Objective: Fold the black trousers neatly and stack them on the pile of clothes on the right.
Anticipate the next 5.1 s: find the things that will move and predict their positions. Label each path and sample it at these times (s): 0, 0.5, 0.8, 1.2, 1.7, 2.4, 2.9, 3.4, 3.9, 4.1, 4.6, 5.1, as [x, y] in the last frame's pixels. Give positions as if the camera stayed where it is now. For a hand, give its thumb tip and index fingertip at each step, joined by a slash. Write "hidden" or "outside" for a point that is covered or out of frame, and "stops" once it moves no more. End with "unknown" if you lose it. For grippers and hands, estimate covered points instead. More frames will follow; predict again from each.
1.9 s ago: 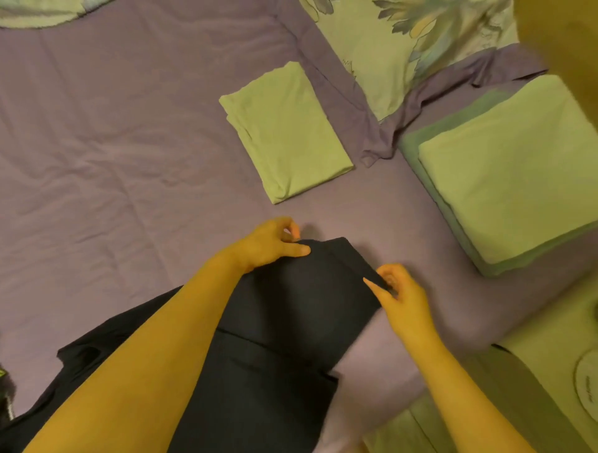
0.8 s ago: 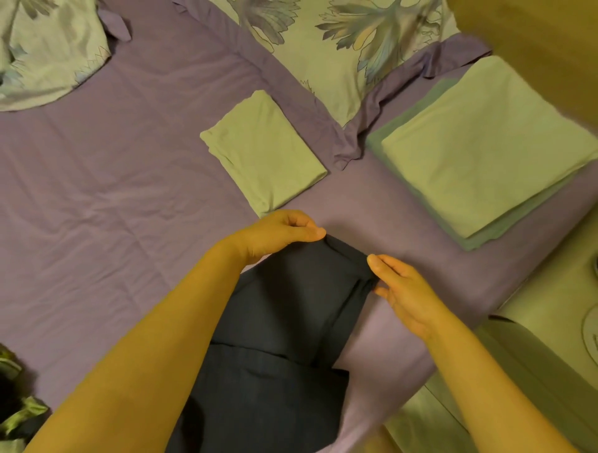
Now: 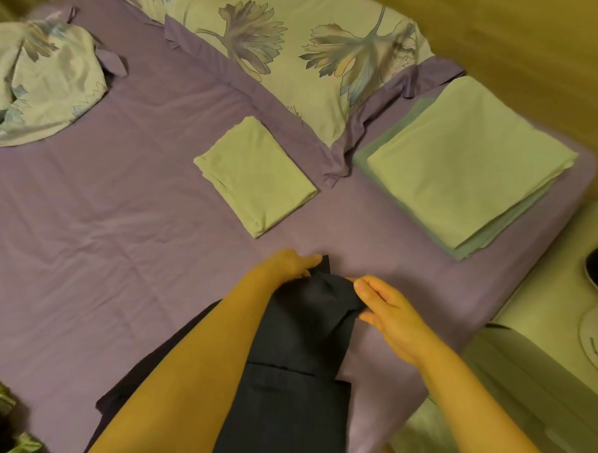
black trousers: [280, 369] [281, 369] [257, 373] [259, 368] [270, 362] [283, 348] [297, 334] [282, 341] [269, 346] [272, 344] [314, 331] [290, 317]
left hand: [320, 257]/[307, 278] [323, 250]/[321, 255] [288, 253]/[298, 252] [261, 225]/[265, 224] [268, 229]/[265, 232] [289, 218]/[294, 209] [307, 231]/[306, 230] [270, 267]/[262, 268] [258, 266]/[256, 269] [275, 255]/[273, 246] [315, 231]/[309, 226] [304, 199]/[303, 199]
right hand: [355, 284]/[337, 287] [341, 295]/[332, 298] [324, 310]/[319, 307] [367, 300]/[372, 292] [381, 304]/[387, 305] [396, 308]/[397, 289] [390, 297]/[388, 296] [390, 291]/[395, 293] [395, 293]/[398, 295] [392, 291]/[395, 282] [390, 292]/[392, 286] [406, 301]/[416, 304]

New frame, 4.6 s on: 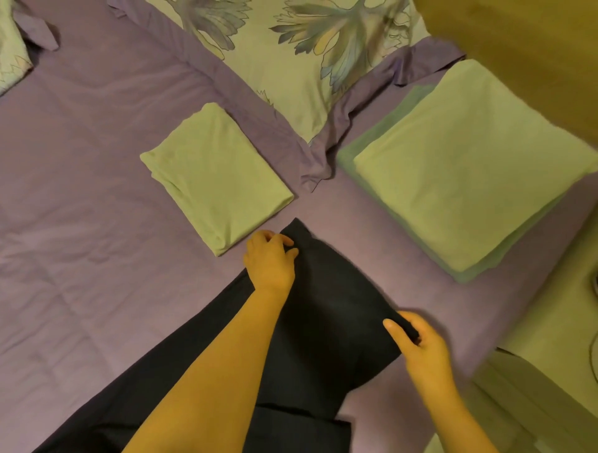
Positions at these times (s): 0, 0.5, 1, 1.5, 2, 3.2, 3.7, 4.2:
black trousers: [290, 378] [256, 374] [278, 367] [251, 404] outside outside outside [211, 441]
left hand: [293, 245]/[284, 239] [275, 210]/[274, 211] [279, 247]/[267, 240] [284, 316]/[275, 306] outside outside [147, 396]/[126, 370] [191, 349]/[175, 348]
right hand: [383, 322]/[386, 315] [404, 339]/[417, 343] [418, 325]/[427, 304] [388, 356]/[426, 335] outside/[294, 436] outside [299, 434]/[333, 407] [331, 393]/[356, 375]

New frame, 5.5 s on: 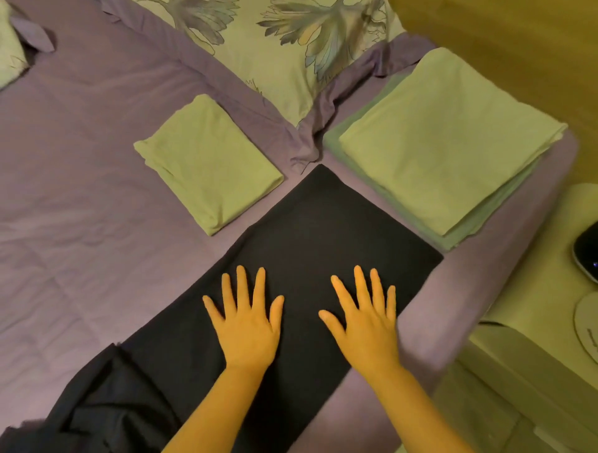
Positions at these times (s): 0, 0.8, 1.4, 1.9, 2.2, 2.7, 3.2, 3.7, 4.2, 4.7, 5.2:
black trousers: [285, 350] [178, 426] outside [190, 402] [276, 329] [303, 335] [221, 378] stops
left hand: [279, 296]/[260, 274] outside outside [76, 252]/[75, 225] [253, 189]/[256, 169] [308, 238]/[302, 202] [259, 400]/[220, 380] [243, 452]/[220, 407] outside outside outside
right hand: [325, 309]/[338, 278] outside/[169, 444] outside [329, 318]/[346, 299] [406, 268]/[416, 261] [424, 267]/[429, 264] [376, 293]/[382, 291] [350, 358]/[366, 369] [277, 398]/[291, 361] [100, 449]/[95, 400] outside/[67, 430]

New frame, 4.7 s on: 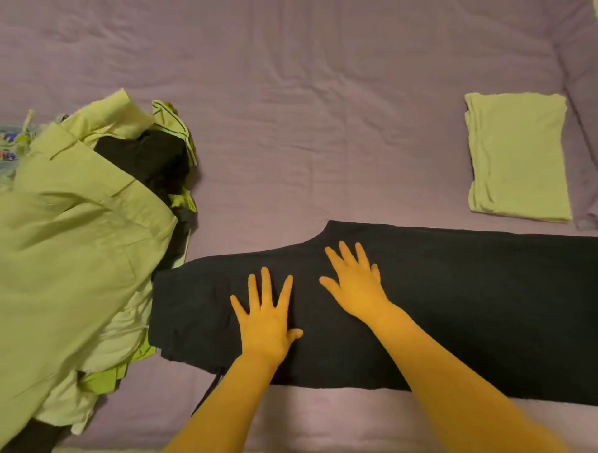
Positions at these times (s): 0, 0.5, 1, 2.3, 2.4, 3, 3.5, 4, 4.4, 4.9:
black trousers: [402, 299] [402, 299] [345, 306] [377, 325] [429, 333] [475, 313] [503, 316] [508, 324] [572, 345] outside
left hand: [302, 324]/[285, 270] [234, 332]/[227, 293] [180, 305]/[167, 306] [246, 269]/[267, 260] [290, 261]/[321, 266] [379, 333]/[359, 298] [386, 333]/[361, 292] [375, 309]/[331, 270] [424, 288]/[454, 300] [555, 308]/[511, 276]
right hand: [324, 274]/[330, 243] [293, 279]/[303, 243] [229, 335]/[233, 289] [261, 273]/[267, 247] [306, 266]/[315, 247] [479, 330]/[491, 306] [449, 315]/[476, 280] [424, 316]/[439, 285] [466, 320]/[474, 285] outside

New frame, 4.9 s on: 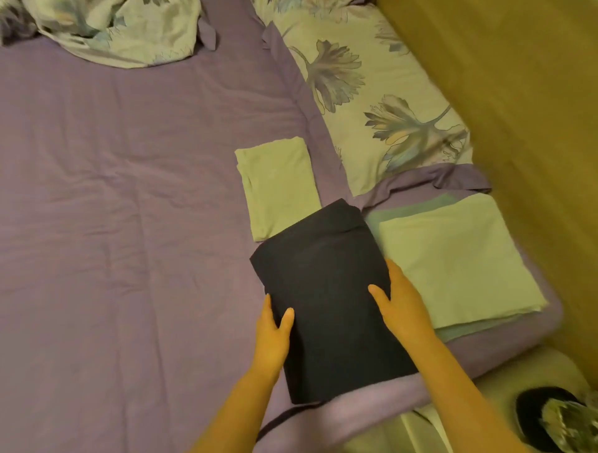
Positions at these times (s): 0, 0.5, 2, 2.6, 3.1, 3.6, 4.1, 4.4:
black trousers: [332, 304] [344, 306] [356, 320] [505, 269] [483, 263] stops
left hand: [292, 307]/[270, 290] [307, 302]/[274, 303] [282, 329]/[277, 298] [447, 284]/[438, 262] [445, 271]/[425, 231] [442, 288]/[429, 247] [390, 291]/[376, 269] [283, 371]/[264, 343]
right hand: [371, 282]/[385, 254] [396, 284]/[401, 261] [416, 314]/[420, 288] [557, 254]/[552, 239] [516, 255]/[534, 227] [458, 268]/[468, 239] [434, 271]/[425, 253] [333, 326]/[324, 300]

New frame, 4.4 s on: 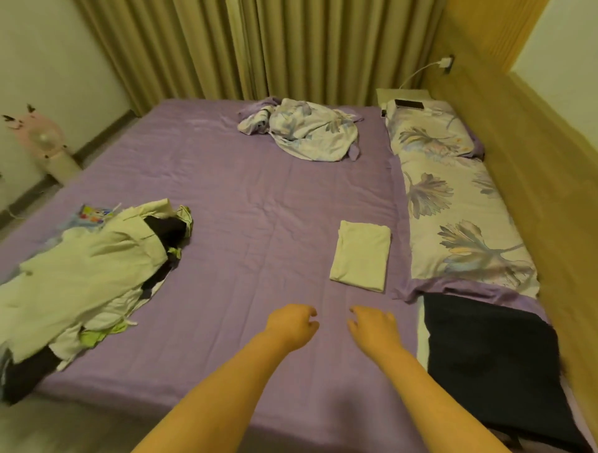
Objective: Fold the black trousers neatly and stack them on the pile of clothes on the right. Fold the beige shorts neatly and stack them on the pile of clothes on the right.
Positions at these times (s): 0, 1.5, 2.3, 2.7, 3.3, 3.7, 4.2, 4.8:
beige shorts: [84, 271] [84, 271] [84, 271] [89, 258] [39, 191] [8, 155] outside outside
left hand: [316, 319]/[312, 308] [20, 299]/[27, 302] [107, 232]/[115, 223] [110, 231]/[116, 229] [16, 128]/[18, 126] outside outside outside
right hand: [350, 316]/[352, 306] [68, 272]/[82, 275] [129, 229]/[148, 224] [119, 221]/[127, 220] [33, 113]/[31, 101] [37, 91]/[25, 91] outside outside

